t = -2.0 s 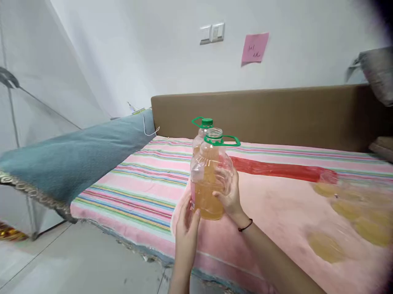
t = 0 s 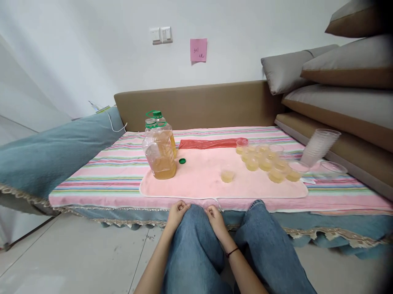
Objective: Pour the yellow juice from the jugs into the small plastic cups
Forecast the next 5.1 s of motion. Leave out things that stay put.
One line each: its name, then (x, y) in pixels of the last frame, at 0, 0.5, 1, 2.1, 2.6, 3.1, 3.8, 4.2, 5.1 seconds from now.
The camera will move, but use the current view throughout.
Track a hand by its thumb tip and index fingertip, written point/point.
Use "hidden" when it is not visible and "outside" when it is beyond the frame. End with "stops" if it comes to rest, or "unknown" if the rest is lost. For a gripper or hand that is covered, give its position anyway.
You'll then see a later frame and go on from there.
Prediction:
small clear plastic cup: (228, 174) (228, 174) (228, 174) (228, 174) (228, 174) (230, 170) (258, 169) (259, 169) (263, 166)

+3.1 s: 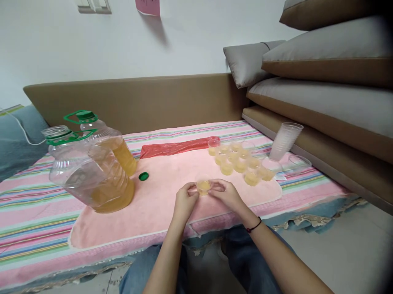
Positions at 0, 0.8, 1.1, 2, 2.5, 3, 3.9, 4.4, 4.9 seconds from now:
small clear plastic cup: (204, 186) (234, 181) (235, 180) (238, 178) (239, 178) (240, 182) stops
small clear plastic cup: hidden hidden hidden hidden hidden hidden (298, 138) (193, 190) (198, 191)
left hand: (197, 193)/(199, 184) (230, 190)/(234, 175) (229, 190)/(228, 178) (234, 188)/(231, 178) (235, 189)/(231, 179) (225, 185)/(220, 181) (192, 180)/(189, 178) (192, 196)/(186, 185) (196, 199)/(192, 189)
right hand: (208, 192)/(207, 184) (238, 185)/(238, 178) (237, 188)/(240, 180) (239, 187)/(242, 178) (239, 187)/(242, 177) (278, 183)/(275, 180) (289, 153)/(311, 134) (197, 196)/(199, 184) (199, 200)/(201, 187)

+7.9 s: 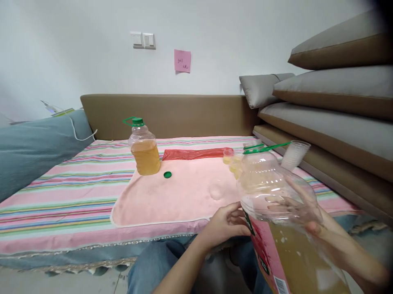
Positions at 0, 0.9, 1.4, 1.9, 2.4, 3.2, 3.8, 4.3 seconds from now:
uncapped juice jug with green handle: (287, 225) (303, 246) (301, 241) (295, 233) (292, 230) (286, 226) (282, 222) (280, 222)
left hand: (255, 236)/(256, 210) (273, 245)/(272, 225) (267, 240)/(272, 226) (263, 237)/(276, 229) (259, 233)/(279, 225) (254, 228)/(278, 222) (251, 228)/(275, 219) (250, 226)/(276, 219)
right hand: (304, 215)/(289, 180) (290, 220)/(277, 190) (279, 215)/(264, 187) (274, 211)/(263, 187) (271, 208)/(264, 187) unknown

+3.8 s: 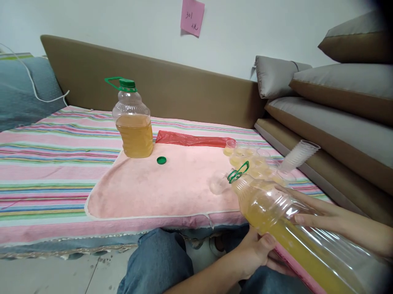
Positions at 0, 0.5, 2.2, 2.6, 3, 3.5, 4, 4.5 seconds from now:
uncapped juice jug with green handle: (306, 235) (304, 235) (304, 236) (303, 234) (293, 226) (252, 214) (163, 168) (121, 154)
left hand: (272, 241)/(285, 224) (272, 239)/(287, 225) (269, 237)/(287, 225) (270, 238)/(285, 225) (266, 225)/(268, 207) (224, 217)/(225, 182) (125, 178)/(135, 176) (115, 182)/(105, 176)
right hand: (288, 214)/(269, 186) (288, 213)/(268, 188) (288, 213)/(268, 190) (288, 213)/(268, 187) (286, 204)/(272, 174) (262, 203)/(261, 160) (162, 184)/(188, 141) (116, 169)/(146, 133)

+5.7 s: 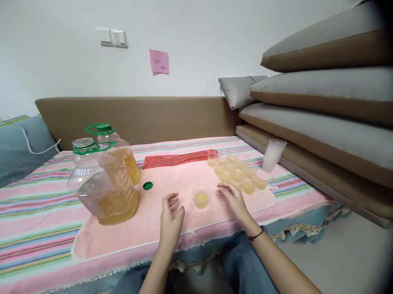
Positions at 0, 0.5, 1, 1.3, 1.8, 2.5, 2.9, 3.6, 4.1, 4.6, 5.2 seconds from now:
small clear plastic cup: (201, 197) (202, 198) (203, 181) (203, 167) (201, 161) stops
left hand: (183, 206)/(176, 196) (207, 203)/(198, 193) (209, 182)/(202, 176) (208, 168)/(201, 164) (205, 163)/(199, 160) (206, 162)/(198, 158) (201, 166)/(198, 167) (203, 189)/(195, 187) (198, 185)/(191, 186) stops
right hand: (220, 187)/(219, 187) (211, 199)/(210, 196) (215, 195)/(214, 191) (211, 196)/(209, 193) (210, 197)/(208, 193) (207, 197)/(204, 193) (210, 194)/(208, 191) (284, 148)/(289, 146) (271, 141)/(287, 130) (274, 140)/(290, 126) (277, 136)/(295, 121)

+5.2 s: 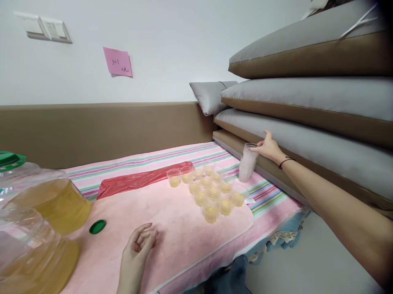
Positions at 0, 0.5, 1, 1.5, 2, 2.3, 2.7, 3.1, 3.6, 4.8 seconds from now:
uncapped juice jug with green handle: (28, 252) (28, 252) (28, 252) (28, 252) (28, 252) (28, 252) (28, 252) (28, 252) (28, 252) (35, 273)
small clear plastic cup: (251, 151) (251, 150) (252, 150) (251, 149) (242, 136) (187, 186) (162, 243) (163, 249) (143, 267) (143, 267)
left hand: (157, 231)/(151, 226) (157, 231)/(151, 225) (155, 232)/(149, 224) (154, 231)/(147, 224) (152, 232)/(145, 224) (147, 241)/(143, 237) (126, 254)/(132, 248) (114, 263)/(121, 254) outside outside
right hand: (249, 148)/(265, 132) (250, 149)/(265, 129) (250, 146)/(265, 128) (248, 147)/(263, 126) (241, 134)/(257, 104) (194, 185)/(197, 142) (165, 245)/(166, 197) (169, 249)/(169, 202) (87, 275)/(102, 208) outside/(62, 222)

